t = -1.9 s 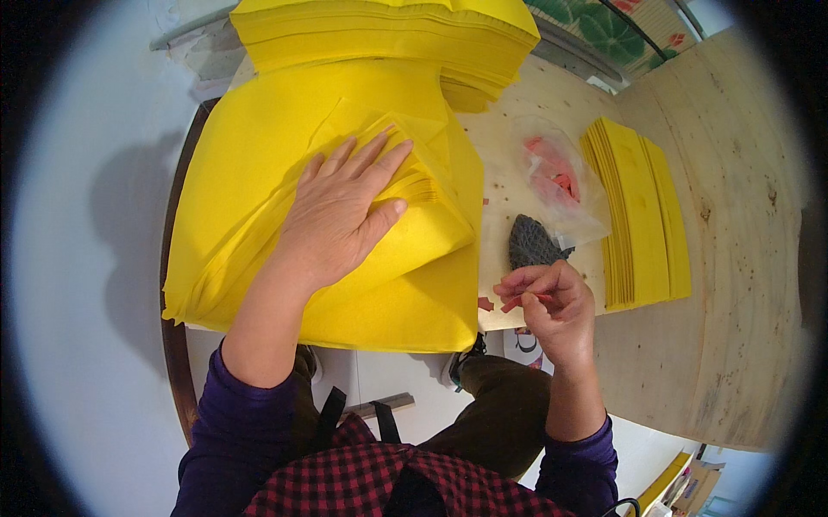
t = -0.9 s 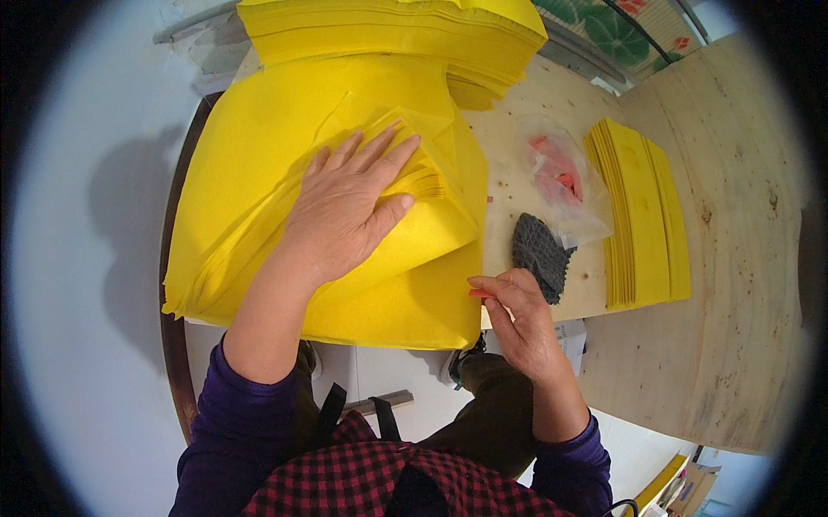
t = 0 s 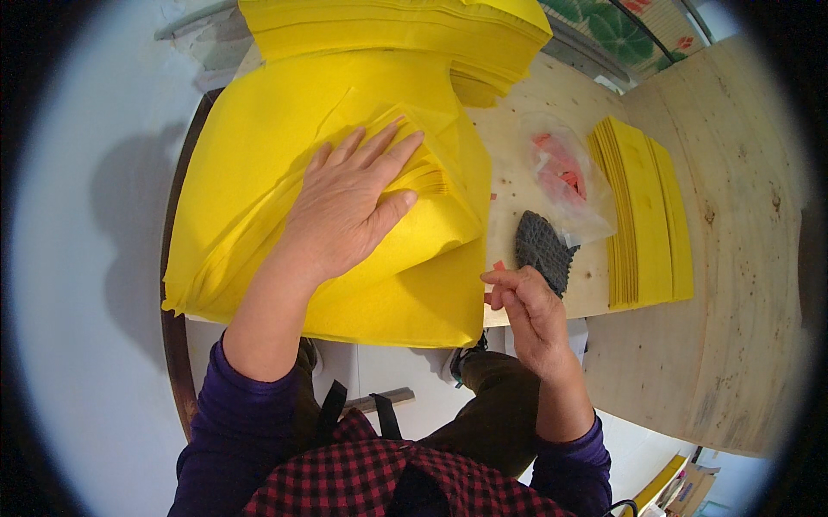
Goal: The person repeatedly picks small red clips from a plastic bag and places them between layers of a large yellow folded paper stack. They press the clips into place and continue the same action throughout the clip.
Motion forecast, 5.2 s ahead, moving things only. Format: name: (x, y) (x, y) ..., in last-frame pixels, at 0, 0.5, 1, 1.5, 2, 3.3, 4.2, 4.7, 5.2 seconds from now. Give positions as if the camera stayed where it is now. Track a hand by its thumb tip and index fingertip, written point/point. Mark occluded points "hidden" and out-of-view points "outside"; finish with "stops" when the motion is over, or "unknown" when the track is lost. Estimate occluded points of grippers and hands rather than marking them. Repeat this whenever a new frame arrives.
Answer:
small red paper strip: (499, 268) (478, 293) (472, 294) stops
dark gray textured cloth: (543, 251) (543, 251) (543, 251) (543, 251) (543, 251) (543, 251) (532, 255) (556, 238) (556, 238)
right hand: (499, 295)/(488, 274) (491, 300)/(484, 294) (483, 301)/(475, 290) (485, 298)/(482, 289) (482, 312)/(483, 297) (491, 247)/(504, 214) (538, 245)/(547, 252) (455, 219)/(487, 167) (452, 264)/(478, 167)

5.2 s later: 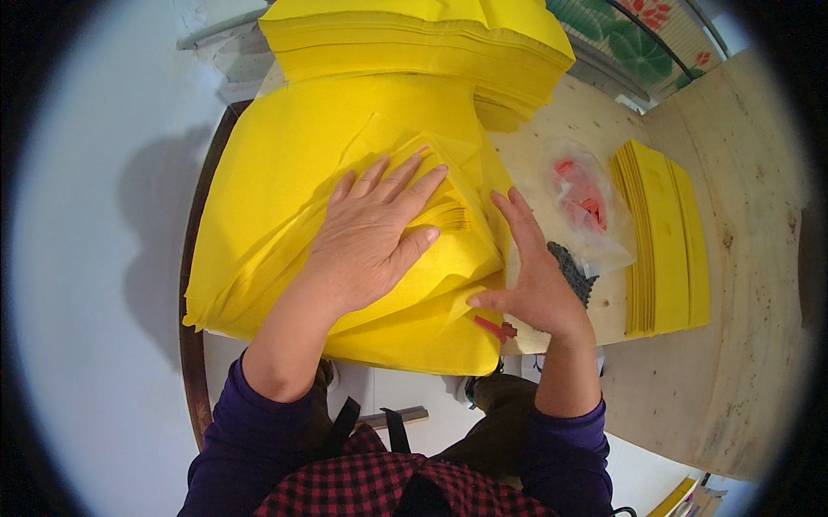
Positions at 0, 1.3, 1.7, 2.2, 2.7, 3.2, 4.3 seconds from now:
right hand: (472, 293)/(500, 197) (468, 258)/(496, 186) (472, 281)/(497, 188) (471, 284)/(493, 192) (463, 269)/(492, 189) (462, 253)/(490, 187) (465, 250)/(493, 186)

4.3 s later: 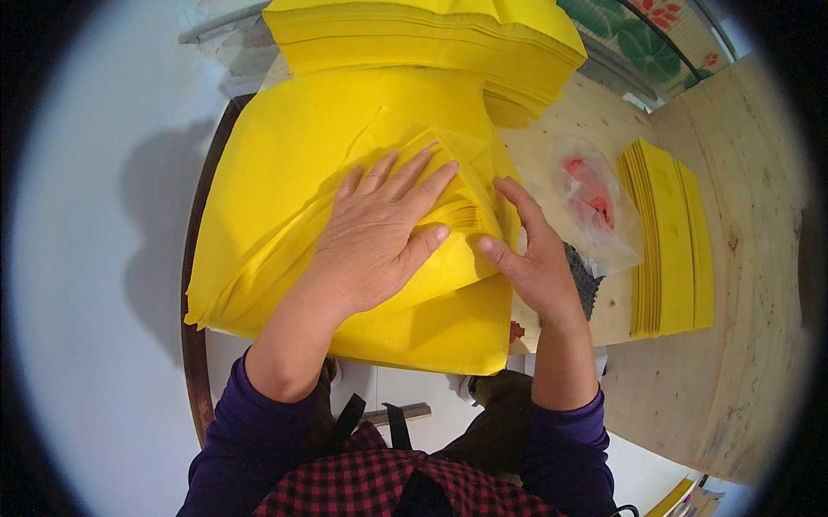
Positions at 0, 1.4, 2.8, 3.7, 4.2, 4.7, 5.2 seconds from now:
right hand: (474, 249)/(502, 184) (468, 253)/(496, 185) (470, 247)/(505, 179) (472, 279)/(502, 185) (468, 250)/(501, 181) (476, 266)/(511, 179) (471, 277)/(503, 188)

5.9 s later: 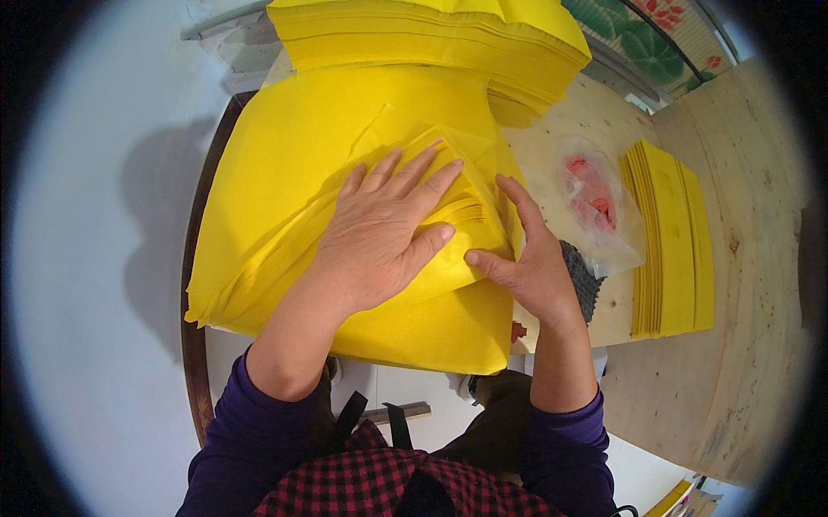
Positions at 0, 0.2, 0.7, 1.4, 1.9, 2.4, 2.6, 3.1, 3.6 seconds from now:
dark gray textured cloth: (582, 279) (582, 279) (558, 283) (558, 278) (559, 277) (588, 291) stops
right hand: (468, 258)/(502, 183) (475, 258)/(508, 186) (556, 283)/(567, 278) (554, 276)/(561, 274) (546, 273)/(560, 280) (495, 246)/(522, 202) (475, 246)/(511, 187) (494, 276)/(523, 195) (476, 257)/(506, 190)

